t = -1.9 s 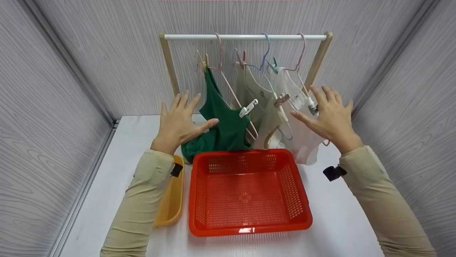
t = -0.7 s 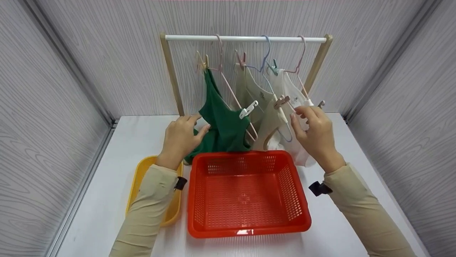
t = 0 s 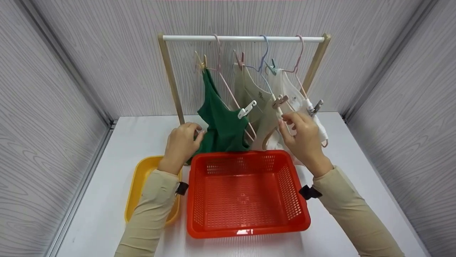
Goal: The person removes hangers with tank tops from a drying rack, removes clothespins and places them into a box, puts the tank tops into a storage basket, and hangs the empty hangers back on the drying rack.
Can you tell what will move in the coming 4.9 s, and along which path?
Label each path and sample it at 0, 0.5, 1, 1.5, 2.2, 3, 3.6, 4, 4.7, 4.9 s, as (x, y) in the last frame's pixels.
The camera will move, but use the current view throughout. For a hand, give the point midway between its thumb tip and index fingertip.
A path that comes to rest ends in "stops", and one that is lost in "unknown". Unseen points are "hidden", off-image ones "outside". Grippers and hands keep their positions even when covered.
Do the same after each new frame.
green tank top: (222, 131) (222, 131) (222, 131) (222, 131) (222, 131) (221, 129) (221, 128) (220, 126) (217, 122) (216, 123)
pink wire hanger: (224, 81) (224, 81) (224, 81) (224, 81) (224, 81) (225, 81) (225, 81) (226, 76) (232, 72) (232, 73)
yellow clothespin: (204, 63) (204, 63) (204, 63) (204, 63) (204, 63) (199, 67) (194, 69) (193, 62) (196, 54) (194, 55)
white clothespin: (247, 110) (247, 110) (247, 110) (247, 110) (247, 110) (254, 107) (257, 106) (259, 106) (261, 110) (261, 112)
left hand: (200, 128) (201, 135) (205, 140) (206, 145) (210, 152) (207, 153) (206, 154) (207, 153) (218, 153) (218, 150)
right hand: (278, 116) (267, 122) (257, 126) (250, 122) (242, 117) (250, 113) (252, 112) (253, 112) (254, 116) (254, 118)

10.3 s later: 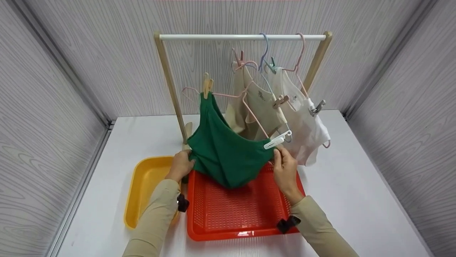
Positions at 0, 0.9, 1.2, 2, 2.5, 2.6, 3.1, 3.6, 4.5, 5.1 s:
green tank top: (227, 152) (227, 153) (228, 153) (229, 156) (232, 158) (233, 159) (241, 161) (249, 174) (247, 181) (247, 184)
pink wire hanger: (244, 102) (246, 103) (248, 103) (246, 104) (245, 106) (245, 107) (242, 112) (238, 121) (239, 130) (244, 138)
yellow clothespin: (207, 88) (210, 88) (212, 88) (212, 90) (209, 93) (208, 95) (204, 104) (201, 118) (199, 131) (203, 138)
white clothespin: (278, 140) (279, 141) (282, 141) (281, 140) (284, 139) (284, 139) (285, 140) (285, 144) (289, 148) (295, 152)
left hand: (191, 152) (190, 151) (190, 146) (199, 136) (213, 141) (217, 143) (247, 169) (242, 178) (226, 169) (213, 163)
right hand: (270, 144) (272, 146) (274, 145) (275, 145) (277, 145) (277, 145) (279, 146) (281, 150) (287, 154) (292, 157)

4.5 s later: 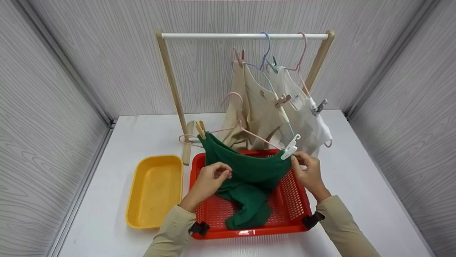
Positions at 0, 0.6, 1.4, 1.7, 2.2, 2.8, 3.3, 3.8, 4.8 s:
green tank top: (248, 181) (248, 184) (249, 188) stops
pink wire hanger: (240, 129) (246, 137) (247, 145) (247, 148) (245, 149) (245, 150) (246, 150) (248, 150) (250, 150)
yellow clothespin: (201, 130) (205, 137) (206, 149) (205, 153) (203, 156) (203, 158) (203, 157) (203, 157) (188, 148)
white clothespin: (291, 147) (296, 151) (300, 156) (301, 157) (300, 158) (300, 160) (299, 158) (301, 157) (303, 158)
left hand: (228, 168) (215, 162) (197, 148) (199, 146) (201, 149) (201, 151) (201, 150) (202, 150) (184, 143)
right hand: (288, 153) (294, 157) (298, 161) stops

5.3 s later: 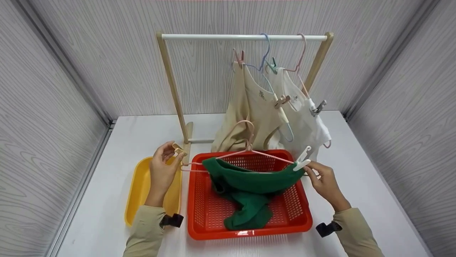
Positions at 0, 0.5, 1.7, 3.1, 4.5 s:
yellow clothespin: (179, 151) (171, 155) (172, 197) (172, 205) (172, 205)
left hand: (176, 144) (169, 150) (169, 190) (169, 185) (177, 164)

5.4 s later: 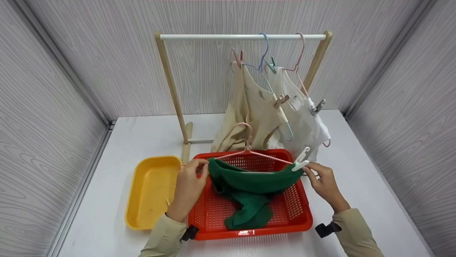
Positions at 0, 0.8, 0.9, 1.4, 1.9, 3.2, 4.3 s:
green tank top: (249, 191) (254, 191) (255, 191) (231, 181) (237, 183) stops
left hand: (205, 161) (246, 168) (250, 168) (274, 168) (293, 164) (301, 155) (304, 162)

